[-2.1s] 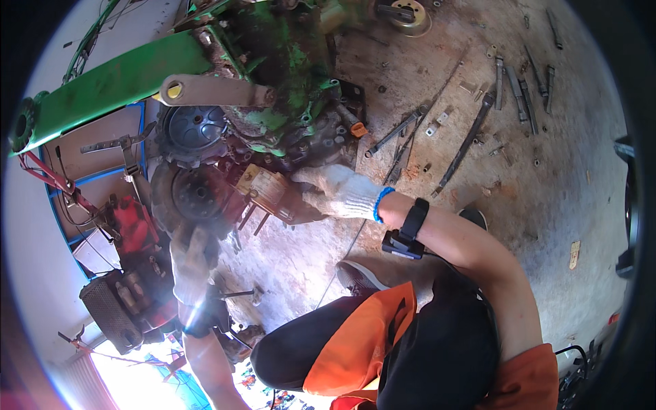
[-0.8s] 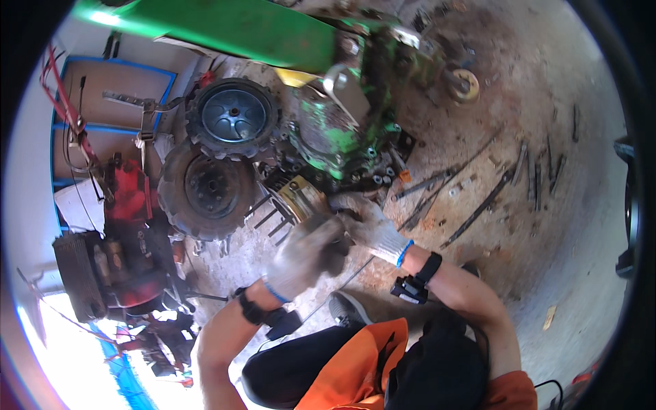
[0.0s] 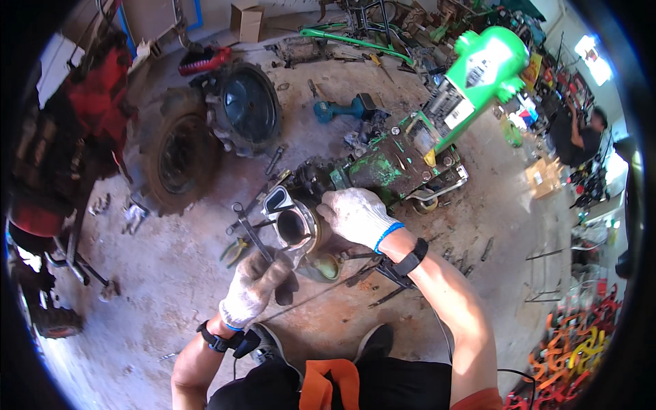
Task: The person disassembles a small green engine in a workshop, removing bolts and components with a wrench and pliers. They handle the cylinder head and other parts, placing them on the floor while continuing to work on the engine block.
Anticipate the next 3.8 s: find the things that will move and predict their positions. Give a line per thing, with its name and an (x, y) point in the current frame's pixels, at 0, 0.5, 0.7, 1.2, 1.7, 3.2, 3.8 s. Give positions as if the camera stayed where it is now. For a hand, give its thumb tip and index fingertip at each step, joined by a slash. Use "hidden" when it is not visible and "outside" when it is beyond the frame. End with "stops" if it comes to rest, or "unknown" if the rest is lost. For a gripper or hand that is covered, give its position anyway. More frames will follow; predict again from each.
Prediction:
dark ring wrench: (253, 235) (245, 251) (243, 254) (252, 258) (255, 258) (261, 259) (262, 258)
left hand: (284, 260)/(288, 265) (269, 267)/(276, 275) (267, 269)/(274, 277) (273, 271)/(280, 277) (277, 271)/(284, 277) (283, 273)/(289, 279) (284, 273)/(291, 279)
right hand: (321, 209)/(331, 211) (329, 212)/(332, 209) (331, 208)/(333, 204) (335, 212)/(337, 204) (340, 211)/(339, 205) (333, 210)/(333, 205) (331, 208)/(330, 200)

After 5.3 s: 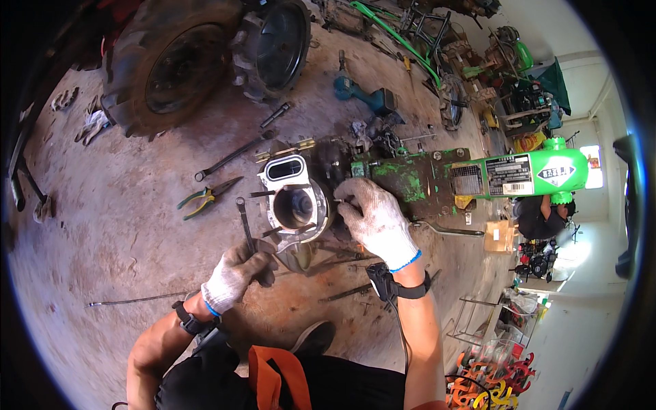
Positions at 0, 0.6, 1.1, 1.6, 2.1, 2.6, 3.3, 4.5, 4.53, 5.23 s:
dark ring wrench: (247, 230) (237, 230) (227, 234) (216, 246) hidden hidden (263, 255) hidden hidden hidden
brass-colored metal cover with white label: (330, 208) (325, 214) (337, 255) (311, 281) (302, 277) (300, 286) (297, 282) (274, 273) (274, 275) (279, 286)
left hand: (263, 253)/(272, 251) (259, 254)/(266, 251) (248, 255)/(255, 250) (227, 268)/(228, 263) (232, 270)/(231, 266) (257, 283)/(249, 274) (276, 284)/(276, 285) (277, 281)/(263, 262) (275, 279)/(262, 262) (267, 273)/(260, 277)
right hand: (342, 206)/(342, 193) (342, 217)/(339, 202) (349, 266)/(348, 252) (319, 281)/(316, 271) (308, 271)/(304, 263) (319, 280)/(309, 271) (317, 288)/(310, 269) (285, 296)/(285, 267) (283, 296)/(282, 265) (292, 303)/(286, 281)

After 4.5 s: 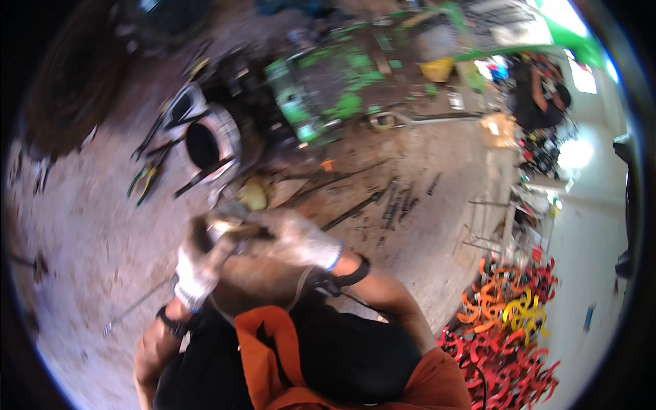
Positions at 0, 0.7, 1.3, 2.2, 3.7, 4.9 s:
brass-colored metal cover with white label: (232, 232) (252, 253) (263, 249) (271, 245) (276, 248) (277, 241)
left hand: (230, 237)/(217, 221) (216, 234)/(216, 240) (226, 230)/(231, 240) (255, 242)/(252, 240) (249, 238)/(256, 242) (252, 239)/(261, 237)
right hand: (249, 253)/(240, 215) (257, 259)/(244, 235) (271, 256)/(267, 248) (282, 252)/(275, 242) (342, 176)/(344, 169) (284, 247)/(270, 228)

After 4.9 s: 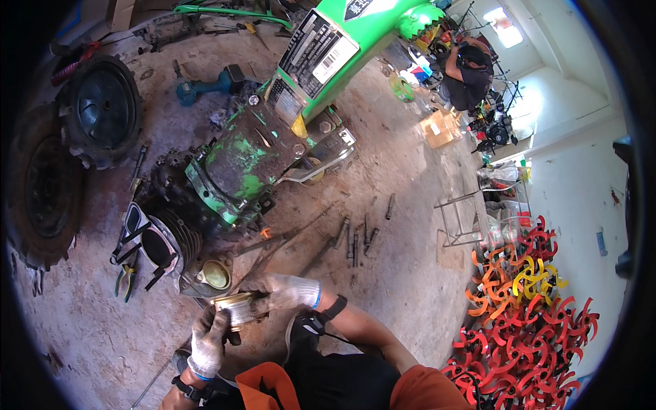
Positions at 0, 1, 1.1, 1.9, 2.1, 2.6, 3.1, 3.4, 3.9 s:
brass-colored metal cover with white label: (237, 309) (296, 237) (296, 232) (288, 208) (286, 213) (290, 222) (303, 214) stops
left hand: (222, 311)/(231, 308) (227, 314)/(235, 312) (228, 314)/(237, 312) (231, 314)/(238, 313) (231, 316)/(236, 314) (202, 322)/(202, 317) (155, 279)/(152, 269) (149, 280)/(149, 276) (140, 280)/(143, 276)
right hand: (253, 312)/(238, 298) (309, 249)/(310, 237) (310, 247)/(312, 237) (294, 223)/(294, 214) (291, 232)/(291, 222) (281, 240)/(281, 226) (224, 298)/(224, 284) (215, 303)/(211, 280) (206, 304)/(204, 291)

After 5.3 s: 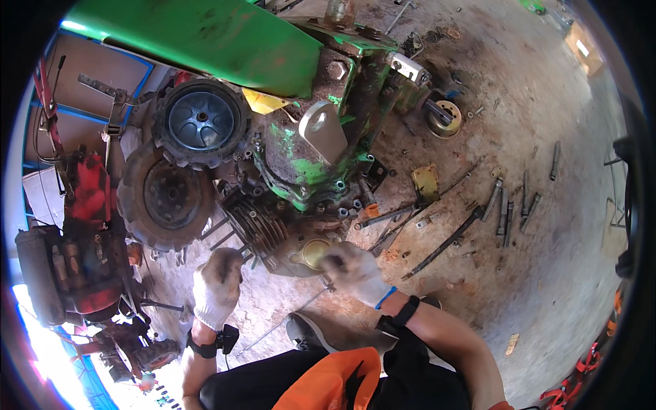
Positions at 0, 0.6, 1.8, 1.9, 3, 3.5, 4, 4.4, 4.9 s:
offset steel ring wrench: (385, 216) (385, 216) (333, 292) (312, 292) (270, 279) (296, 294) (339, 313) (342, 316) (338, 308)
left hand: (234, 261)/(235, 258) (236, 260)/(239, 256) (321, 318)/(322, 294) (299, 310)/(302, 298) (250, 299)/(259, 307) (286, 328)/(296, 325) (316, 316)/(306, 300) (304, 323)/(294, 309) (286, 317)/(281, 307)
right hand: (324, 263)/(328, 257) (328, 253)/(324, 255) (352, 287)/(340, 278) (324, 289)/(316, 274) (304, 262)/(300, 253) (359, 224)/(319, 235) (338, 310)/(310, 306) (328, 324)/(305, 311) (379, 280)/(365, 293)

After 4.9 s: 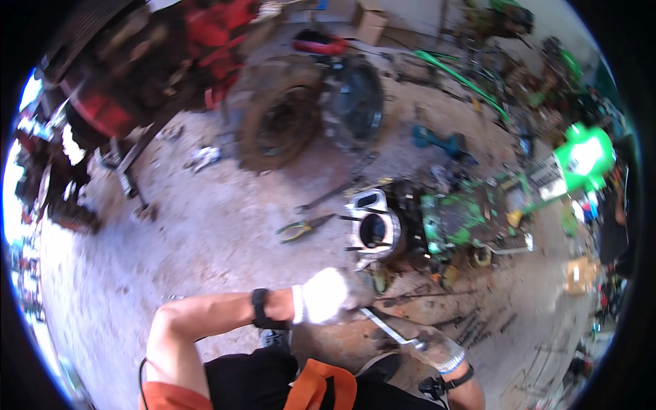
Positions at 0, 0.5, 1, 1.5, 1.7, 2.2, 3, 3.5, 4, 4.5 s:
offset steel ring wrench: (384, 326) (397, 308) (365, 278) (285, 285) (300, 256) (534, 156) (540, 156) (506, 116) (448, 225) (445, 247)
left hand: (363, 314)/(362, 304) (375, 302)/(373, 287) (348, 286)/(357, 270) (282, 287)/(292, 274) (311, 272)/(305, 263) (521, 222)/(519, 219) (545, 194)/(537, 194) (504, 163)/(502, 170) (446, 242)/(437, 247) (438, 261)/(432, 266)
right hand: (422, 321)/(392, 326) (435, 292)/(415, 284) (404, 266)/(367, 250) (359, 277)/(315, 248) (404, 275)/(356, 231) (518, 209)/(499, 229) unknown

